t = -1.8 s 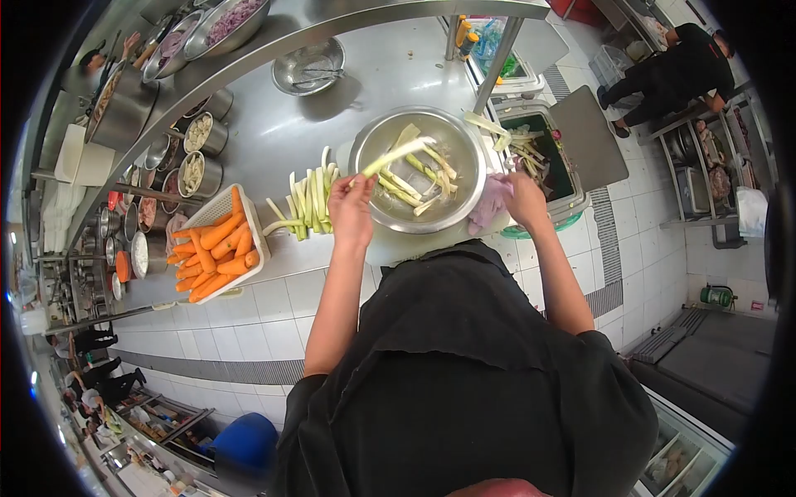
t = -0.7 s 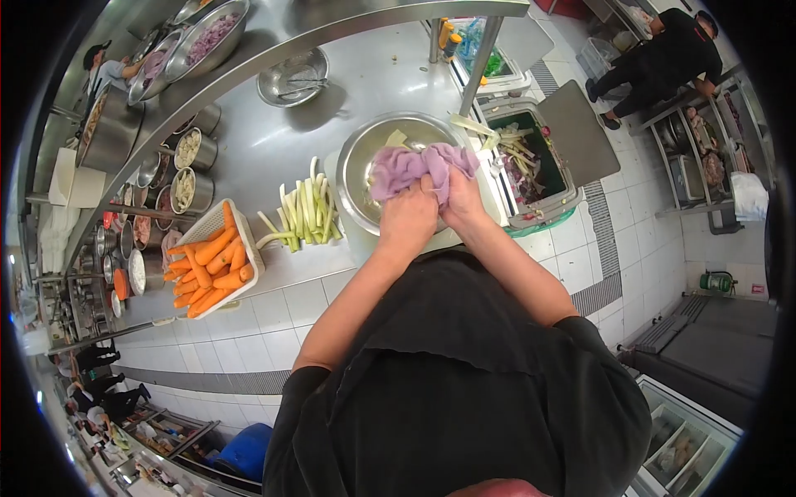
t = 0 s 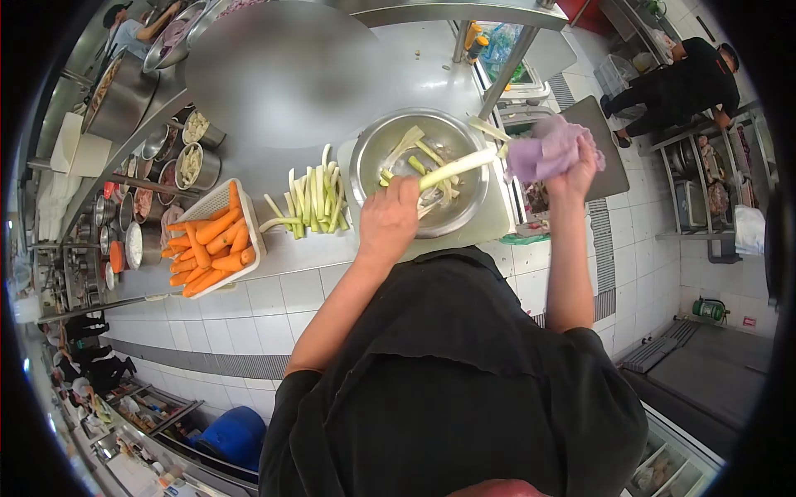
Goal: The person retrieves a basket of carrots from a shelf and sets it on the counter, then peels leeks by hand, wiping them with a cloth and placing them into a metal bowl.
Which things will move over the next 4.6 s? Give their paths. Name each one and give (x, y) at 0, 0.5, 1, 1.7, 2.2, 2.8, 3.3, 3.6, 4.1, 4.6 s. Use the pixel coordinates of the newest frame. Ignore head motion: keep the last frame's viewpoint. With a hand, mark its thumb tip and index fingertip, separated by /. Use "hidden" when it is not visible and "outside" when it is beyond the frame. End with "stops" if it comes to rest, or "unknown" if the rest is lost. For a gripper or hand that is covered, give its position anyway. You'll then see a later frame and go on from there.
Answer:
purple cloth: (551, 149) (514, 174) (540, 177) (502, 215) stops
long pale leek: (453, 169) (448, 192) (344, 152) (319, 183) hidden hidden hidden hidden hidden hidden
curved green and white leek: (420, 166) (420, 166) (420, 166) (421, 167) (411, 156) (413, 159) (406, 158) (378, 149) (423, 150) (439, 159)
thin strip of leek peel: hidden hidden hidden hidden hidden hidden (470, 155) (542, 144) hidden hidden
left hand: (408, 196)/(408, 184) (409, 202)/(413, 193) (327, 190)/(327, 174) (329, 198)/(323, 184) (404, 181)/(401, 159) (418, 154)/(420, 150) (359, 148)/(371, 150) (331, 146)/(341, 143) (398, 139)/(407, 132) (418, 162)/(415, 154)
right hand: (581, 136)/(568, 122) (491, 204)/(487, 180) (523, 184)/(534, 171) (421, 168)/(421, 164) (417, 148)/(414, 134) (421, 164)/(420, 149) (494, 156)/(498, 145) (559, 149)/(564, 141) (443, 161)/(440, 161) (465, 150)/(467, 151)

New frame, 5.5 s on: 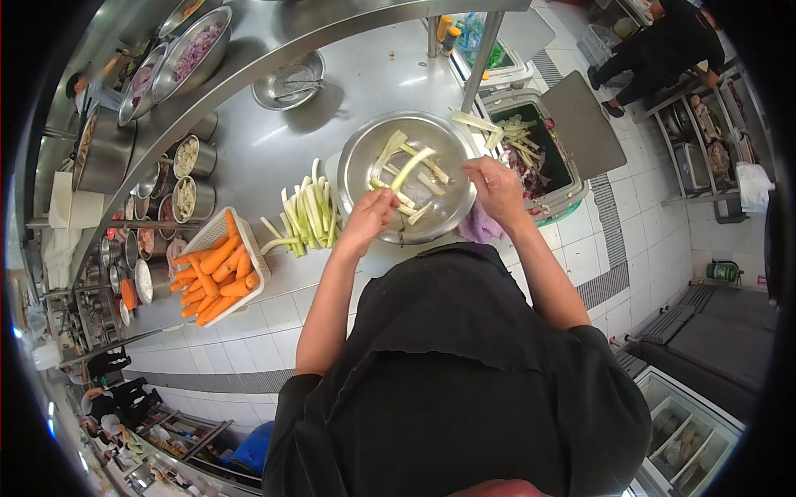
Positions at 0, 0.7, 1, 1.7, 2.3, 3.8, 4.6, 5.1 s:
purple cloth: (483, 220) (470, 204) (528, 173) (484, 186) stops
curved green and white leek: (409, 168) (487, 176) (403, 195) (299, 206) hidden hidden hidden hidden
slender pale leek: (427, 163) (427, 163) (427, 163) (405, 156) (373, 173) (381, 183) (382, 184) (373, 180)
left hand: (390, 190)/(395, 208) (464, 197)/(461, 211) (385, 223)/(383, 226) (312, 226)/(304, 214) (371, 169)/(367, 165) (371, 191)/(364, 185) (364, 201)/(359, 210) (356, 202)/(368, 219)
right hand: (468, 169)/(469, 166) (483, 215)/(486, 192) (540, 170)/(544, 166) (407, 157)/(412, 146) (405, 173)/(405, 172) (405, 184)/(410, 180) (402, 182)/(410, 173) (418, 164)/(427, 151)

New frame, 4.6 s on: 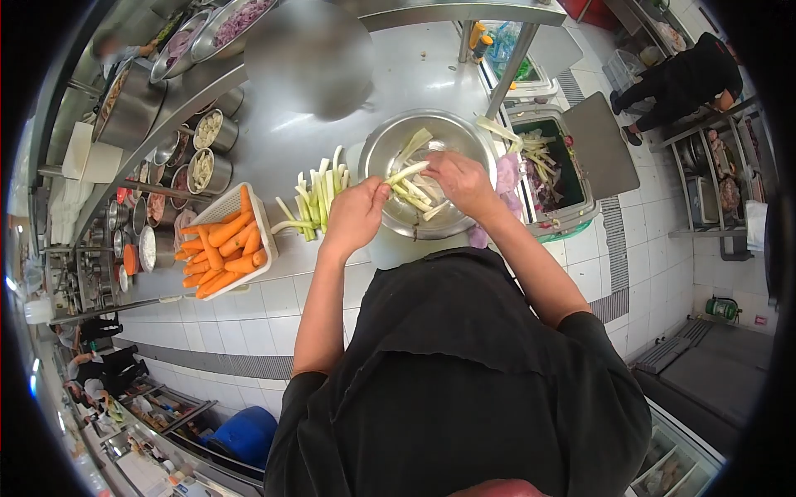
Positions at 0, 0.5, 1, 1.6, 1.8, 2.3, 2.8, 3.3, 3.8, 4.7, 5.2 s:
purple cloth: (502, 190) (502, 190) (500, 192) (498, 164) (551, 138) (481, 193) (495, 209) (493, 216) stops
slender pale leek: (407, 173) (397, 168) (385, 154) (466, 165) (497, 171) (494, 157) (402, 173) (319, 181) hidden hidden hidden
short pale leek: (414, 190) (414, 190) (414, 190) (414, 190) (414, 190) (414, 190) (414, 190) (414, 190) (410, 180) (481, 152) (415, 152)
left hand: (386, 187)/(379, 196) (378, 187)/(388, 205) (378, 179)/(387, 188) (481, 202)/(477, 190) (480, 196)/(470, 199) (464, 186)/(456, 172) (372, 154)/(370, 161) (320, 202)/(315, 204) (356, 193)/(353, 187) (375, 153)/(374, 149) (418, 151)/(427, 152)
right hand: (426, 173)/(435, 165) (442, 160)/(453, 148) (494, 222)/(499, 202) (481, 164)/(490, 144) (553, 133)/(567, 123) (474, 179)/(481, 169) (503, 193)/(503, 186) (486, 187)/(491, 176) (405, 170)/(407, 166) (506, 160)/(511, 146) (459, 190)/(458, 166)

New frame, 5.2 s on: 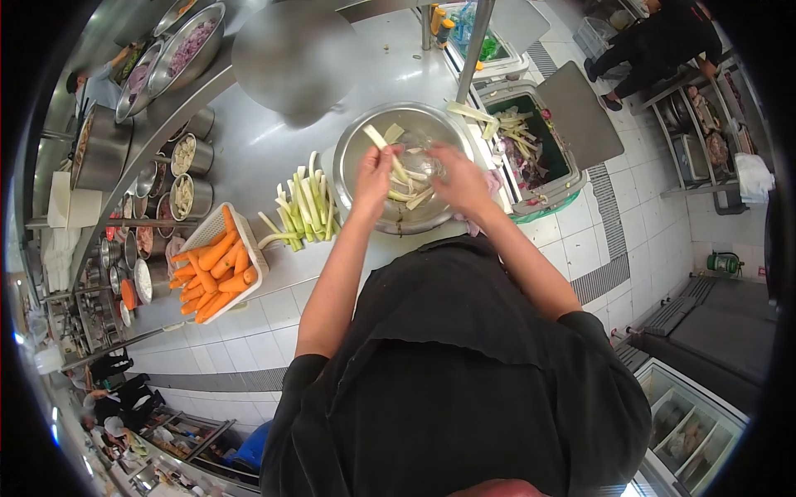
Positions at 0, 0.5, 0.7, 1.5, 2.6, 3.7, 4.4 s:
purple cloth: (485, 196) (499, 172) (471, 156) (481, 184) (492, 181) stops
short pale leek: (384, 149) (380, 151) (436, 149) (297, 198) hidden hidden hidden
short yellow-green leek: (398, 195) (398, 195) (398, 195) (398, 195) (393, 160) (410, 164) (375, 161)
left hand: (388, 147)/(398, 146) (386, 169)/(391, 168) (422, 175)/(427, 164) (312, 215)/(303, 202) (384, 156)/(385, 149) (400, 175)/(403, 157) (362, 183)/(371, 181)
right hand: (435, 181)/(430, 157) (503, 183)/(509, 173) (465, 189)/(473, 155) (490, 186)/(497, 181) (396, 171)/(393, 158) (430, 162)/(423, 157) (464, 163)/(463, 149)

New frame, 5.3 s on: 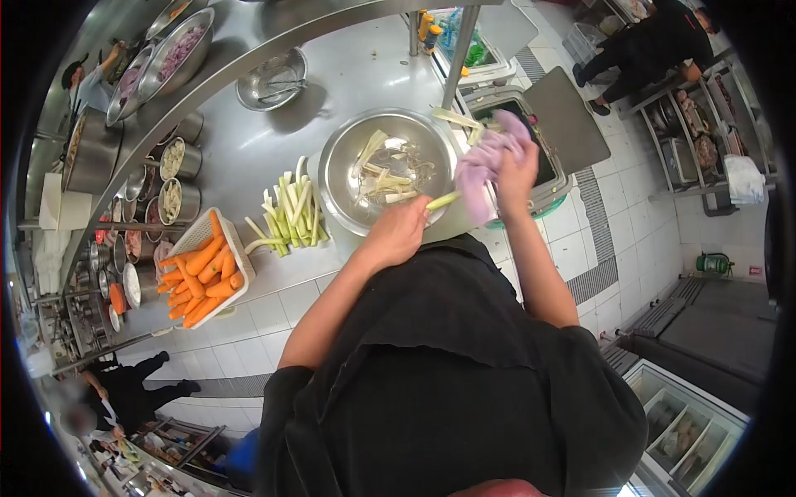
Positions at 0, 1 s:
purple cloth: (488, 164) (470, 190)
short yellow-green leek: (445, 200) (392, 194)
left hand: (427, 211)/(428, 204) (390, 200)/(385, 189)
right hand: (506, 150)/(512, 141) (402, 188)/(410, 187)

